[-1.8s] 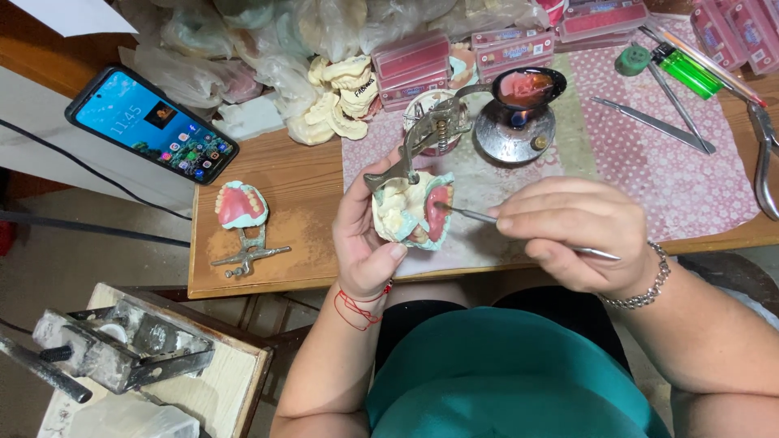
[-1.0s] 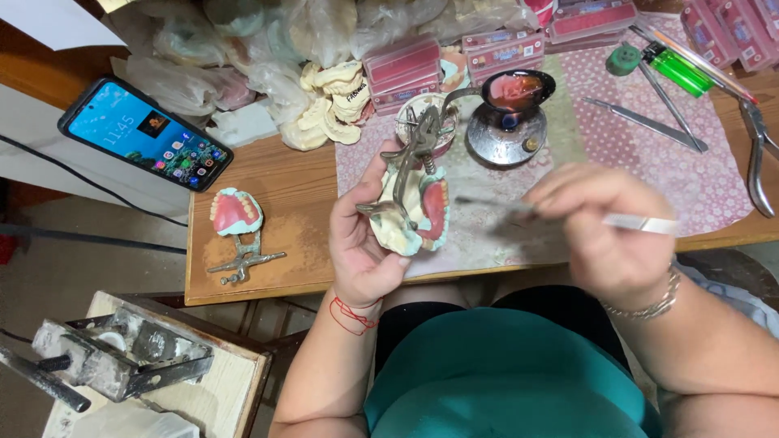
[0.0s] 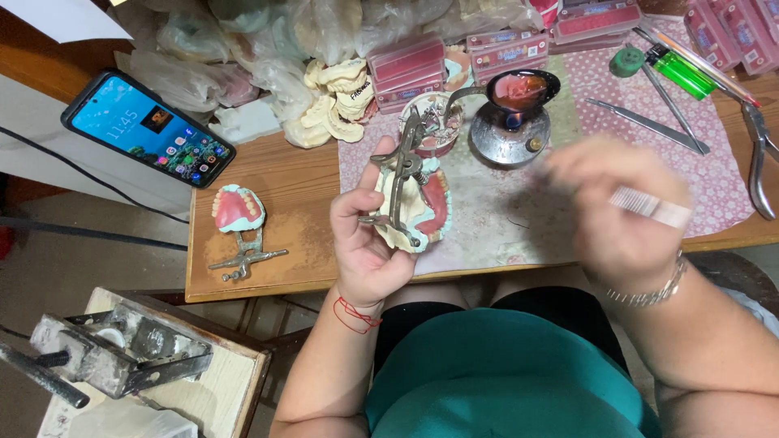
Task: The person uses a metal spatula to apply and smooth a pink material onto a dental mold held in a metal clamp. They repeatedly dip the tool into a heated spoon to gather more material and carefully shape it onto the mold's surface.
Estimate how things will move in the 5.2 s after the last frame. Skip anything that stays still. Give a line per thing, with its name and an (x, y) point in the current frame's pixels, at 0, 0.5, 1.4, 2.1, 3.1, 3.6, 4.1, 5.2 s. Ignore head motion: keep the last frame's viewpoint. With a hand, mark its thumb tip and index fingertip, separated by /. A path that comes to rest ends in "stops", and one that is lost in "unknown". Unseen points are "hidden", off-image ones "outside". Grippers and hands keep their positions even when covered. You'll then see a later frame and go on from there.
lower denture mold in metal clamp: (409, 202) (412, 201) (421, 214) (427, 218) (427, 219) (416, 208) (422, 213) (417, 205)
metal wax spatula: (605, 195) (618, 100) (548, 199) (617, 96) (561, 187) (617, 97) (575, 145) (618, 104)
left hand: (418, 235)/(380, 206) (434, 241)/(358, 160) (445, 244)/(370, 174) (432, 238)/(391, 201) (446, 236)/(403, 219) (432, 223)/(387, 186) (433, 230)/(400, 185) (433, 207)/(388, 168)
right hand: (591, 186)/(570, 185) (629, 80)/(608, 91) (548, 198)/(528, 194) (631, 71)/(609, 86) (558, 187)/(538, 182) (633, 75)/(611, 87) (577, 131)/(557, 139) (630, 88)/(616, 90)

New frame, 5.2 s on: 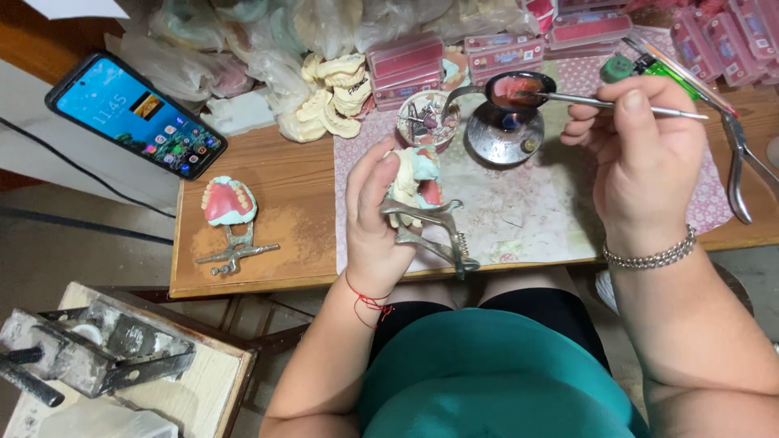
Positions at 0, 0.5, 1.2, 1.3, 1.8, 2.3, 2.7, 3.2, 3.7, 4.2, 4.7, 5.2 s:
lower denture mold in metal clamp: (419, 198) (417, 197) (423, 198) (423, 199) (412, 204) (407, 203) (405, 203) (403, 203) (398, 202) (393, 197) stops
metal wax spatula: (615, 106) (600, 117) (513, 215) (515, 217) (521, 218) (530, 223) (531, 225) (527, 217) (635, 115) (645, 115) (603, 120) (626, 189)
round metal alcohol burner: (505, 133) (505, 133) (505, 133) (505, 133) (505, 133) (505, 133) (505, 133) (505, 133) (505, 133) (505, 133) (505, 133) (511, 151)
left hand: (433, 202)/(392, 160) (422, 198)/(390, 161) (437, 207)/(406, 165) (436, 207)/(405, 165) (425, 207)/(385, 167) (431, 215)/(376, 170) (381, 205)/(372, 176) (432, 212)/(375, 169) (380, 189)/(365, 168) (392, 194)/(363, 168) (379, 180)/(354, 154) (401, 198)/(353, 152)
right hand: (628, 90)/(612, 93) (621, 99)/(596, 109) (510, 215)/(495, 212) (512, 218)/(497, 214) (524, 220)/(508, 214) (538, 224)/(520, 220) (541, 229)/(522, 222) (538, 221)/(511, 219) (656, 108)/(639, 109) (657, 109)/(644, 106) (615, 99)/(598, 123) (643, 171)/(619, 195)

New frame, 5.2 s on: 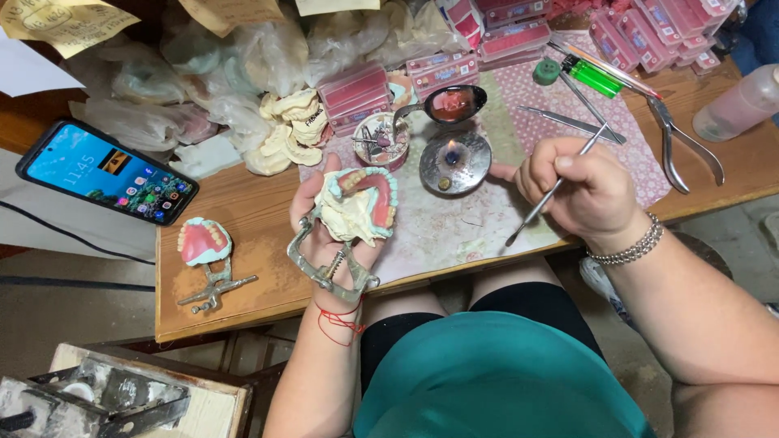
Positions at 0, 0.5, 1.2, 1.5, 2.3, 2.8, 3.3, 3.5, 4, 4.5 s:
metal wax spatula: (557, 184) (582, 163) (528, 163) stops
left hand: (361, 220)/(314, 182) (336, 215)/(316, 188) (327, 226)/(320, 187) (388, 233)/(324, 187) (385, 237)/(324, 186) (383, 235)/(321, 187) (383, 232)/(325, 187) stops
right hand: (565, 166)/(552, 190) (595, 195)/(565, 131) (486, 195)/(483, 166) (480, 186)/(478, 173) (472, 194)/(468, 178) (474, 200)/(489, 189) (456, 203)/(461, 195) (458, 204)/(467, 197) (462, 199)/(461, 192) (478, 200)/(476, 173)

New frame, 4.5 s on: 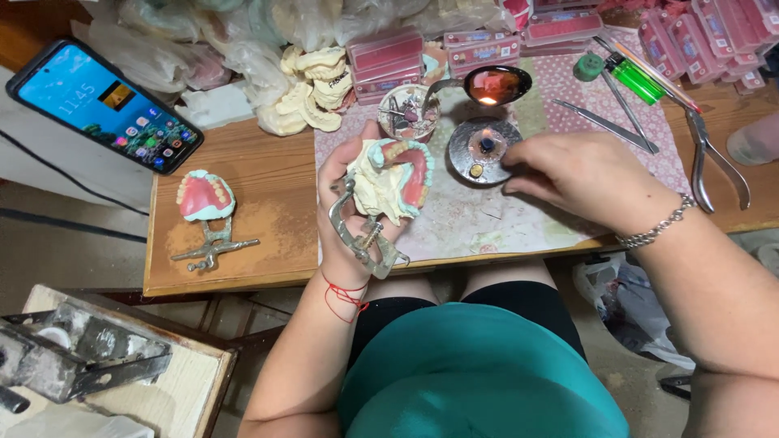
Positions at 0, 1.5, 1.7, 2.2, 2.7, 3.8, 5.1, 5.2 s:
lower denture mold in metal clamp: (383, 192) (383, 191) (384, 191) (382, 191) (380, 190) (370, 184) (43, 380) (8, 405)
left hand: (413, 211)/(361, 150) (414, 214)/(361, 149) (414, 218)/(360, 151) (411, 217)/(358, 152) (395, 208)/(353, 151) (400, 220)/(365, 159) (132, 388)/outside (96, 410)/outside
right hand: (509, 190)/(511, 161) (530, 175)/(551, 168) (556, 125)/(591, 127) (520, 66)/(502, 55) (601, 106)/(613, 109) (612, 158)/(600, 151) (284, 336)/(286, 246) (255, 432)/(215, 367)

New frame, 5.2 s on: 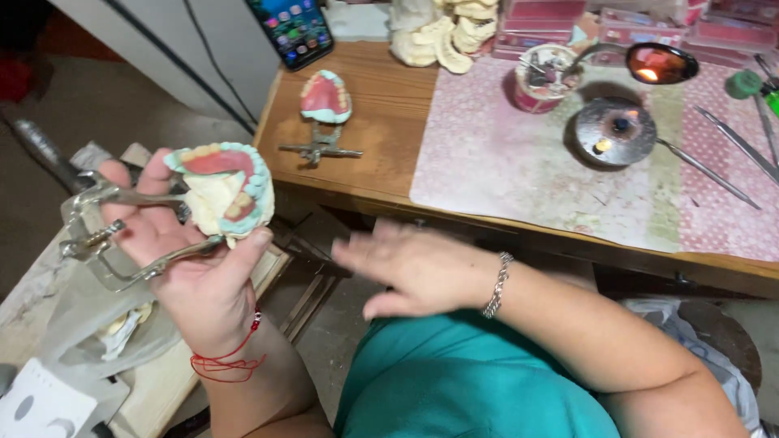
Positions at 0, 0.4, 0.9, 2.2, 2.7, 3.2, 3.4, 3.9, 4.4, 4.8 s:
lower denture mold in metal clamp: (204, 197) (188, 213) (232, 187) (360, 121) stops
upper denture mold on metal hinge: (325, 107) (325, 107) (339, 114) (550, 226) (556, 244) (525, 159) (538, 117) (568, 115) (554, 132) (557, 146)
metal wax spatula: (708, 174) (708, 174) (708, 174) (708, 174) (708, 174) (708, 174) (735, 181) (765, 166) (731, 158) (773, 117)
left hand: (262, 229)/(129, 188) (237, 237)/(83, 211) (270, 214)/(152, 176) (388, 167)/(307, 139) (541, 278)/(560, 216) (567, 220)/(575, 131) (588, 173)/(591, 79) (601, 154)/(635, 68) (577, 170)/(604, 87) (566, 175)/(590, 106)
right hand: (366, 304)/(339, 241) (330, 196)/(325, 141) (311, 179)/(344, 155) (608, 154)/(622, 129) (584, 169)/(585, 116) (773, 171)/outside outside (768, 162)/(774, 140) outside/(743, 133) outside

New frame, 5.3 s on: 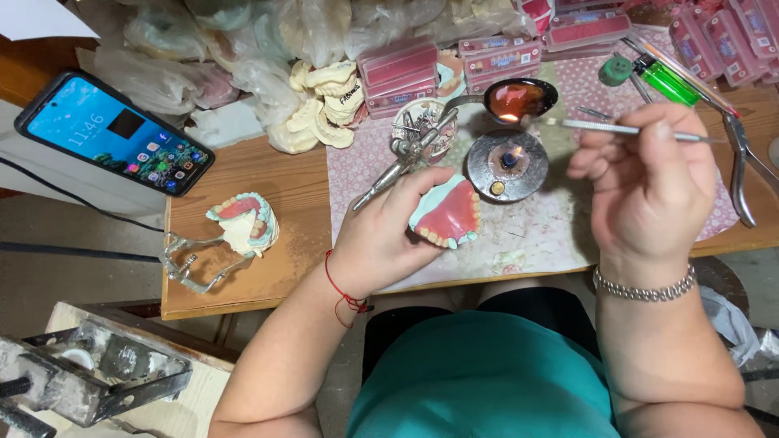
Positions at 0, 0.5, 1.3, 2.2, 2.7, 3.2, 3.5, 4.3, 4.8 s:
upper denture mold on metal hinge: (441, 203) (451, 222) (452, 219) (451, 204) (451, 204) (449, 203) (449, 202) (434, 188) (432, 194)
metal wax spatula: (627, 130) (569, 183) (562, 220) (591, 158) (530, 201) (540, 226) (530, 236) (622, 121) (581, 187)
left hand: (446, 239)/(447, 173) (441, 246)/(461, 194) (448, 240)/(463, 182) (449, 231)/(441, 151) (445, 231)/(441, 150) (443, 232)/(440, 149) (442, 231)/(441, 149) (438, 235)/(428, 144) (428, 242)/(433, 164)
right hand: (647, 121)/(627, 121) (589, 175)/(574, 174) (567, 218)/(564, 208) (616, 142)/(594, 146) (553, 191)/(535, 192) (551, 227)/(539, 216) (534, 240)/(524, 227) (631, 105)/(610, 108) (608, 173)/(588, 173)

